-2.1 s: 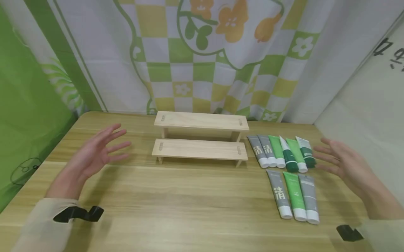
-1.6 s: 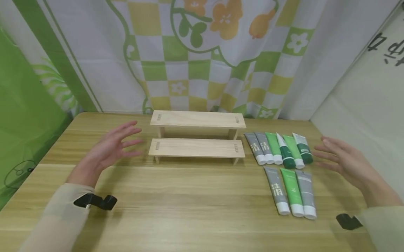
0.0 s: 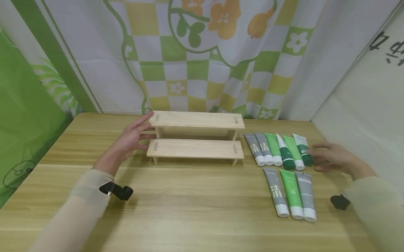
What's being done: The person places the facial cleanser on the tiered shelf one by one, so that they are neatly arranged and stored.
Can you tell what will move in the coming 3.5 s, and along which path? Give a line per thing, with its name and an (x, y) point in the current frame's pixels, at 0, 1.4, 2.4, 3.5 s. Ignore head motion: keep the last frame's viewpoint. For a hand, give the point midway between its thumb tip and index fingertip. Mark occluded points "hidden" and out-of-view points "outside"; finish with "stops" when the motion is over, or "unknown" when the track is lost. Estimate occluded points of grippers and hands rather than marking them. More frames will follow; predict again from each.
white and dark green cleanser tube: (303, 149) (304, 149) (306, 148) (286, 127)
right hand: (310, 150) (306, 147) (310, 145) (288, 126)

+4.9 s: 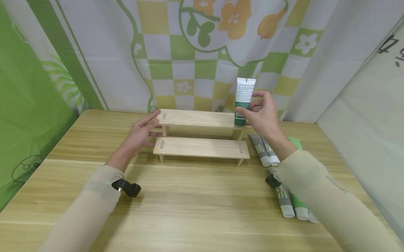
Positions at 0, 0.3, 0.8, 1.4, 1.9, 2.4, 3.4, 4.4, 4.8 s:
white and dark green cleanser tube: (243, 102) (232, 101) (214, 101) (198, 100) (188, 98) (177, 99) (165, 100) stops
right hand: (246, 103) (235, 101) (218, 101) (202, 100) (192, 98) (181, 99) (170, 101) (171, 101) (172, 105)

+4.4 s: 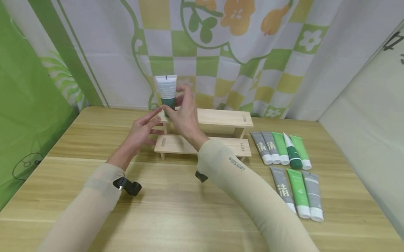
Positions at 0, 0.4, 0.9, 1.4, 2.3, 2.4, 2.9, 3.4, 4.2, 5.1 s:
right hand: (172, 98) (173, 102) (187, 103) (219, 109) (281, 124) (286, 126) (305, 135) (312, 140) (305, 147) (303, 148)

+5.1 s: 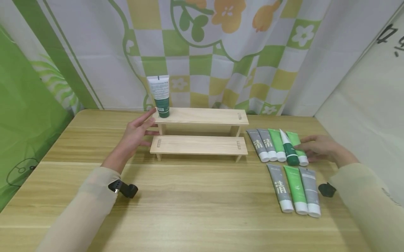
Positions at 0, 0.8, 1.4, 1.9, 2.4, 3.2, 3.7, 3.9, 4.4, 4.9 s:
light green cleanser tube: (298, 148) (298, 148) (298, 140) (283, 125) (262, 105) (216, 93) (199, 95) (196, 95) (188, 95) (185, 95)
right hand: (300, 144) (300, 144) (299, 136) (284, 121) (265, 103) (220, 90) (202, 92) (200, 91) (191, 93) (188, 93)

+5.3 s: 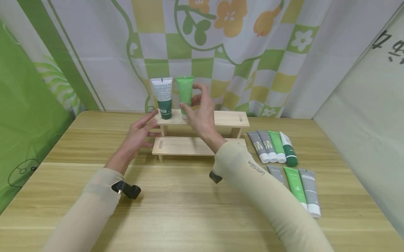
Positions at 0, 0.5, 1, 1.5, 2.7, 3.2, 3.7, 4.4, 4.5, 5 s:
right hand: (189, 96) (189, 96) (189, 95) (192, 100) (279, 127) (292, 137) (291, 144) stops

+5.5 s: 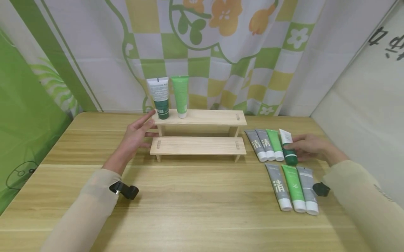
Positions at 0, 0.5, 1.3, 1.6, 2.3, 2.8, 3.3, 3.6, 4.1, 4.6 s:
white and dark green cleanser tube: (288, 147) (288, 142) (280, 129) (272, 120) (239, 102) (217, 98) (211, 97) (205, 97) (198, 98) (198, 99)
right hand: (289, 145) (289, 139) (280, 126) (272, 118) (242, 101) (221, 97) (214, 95) (209, 95) (203, 97) (202, 99)

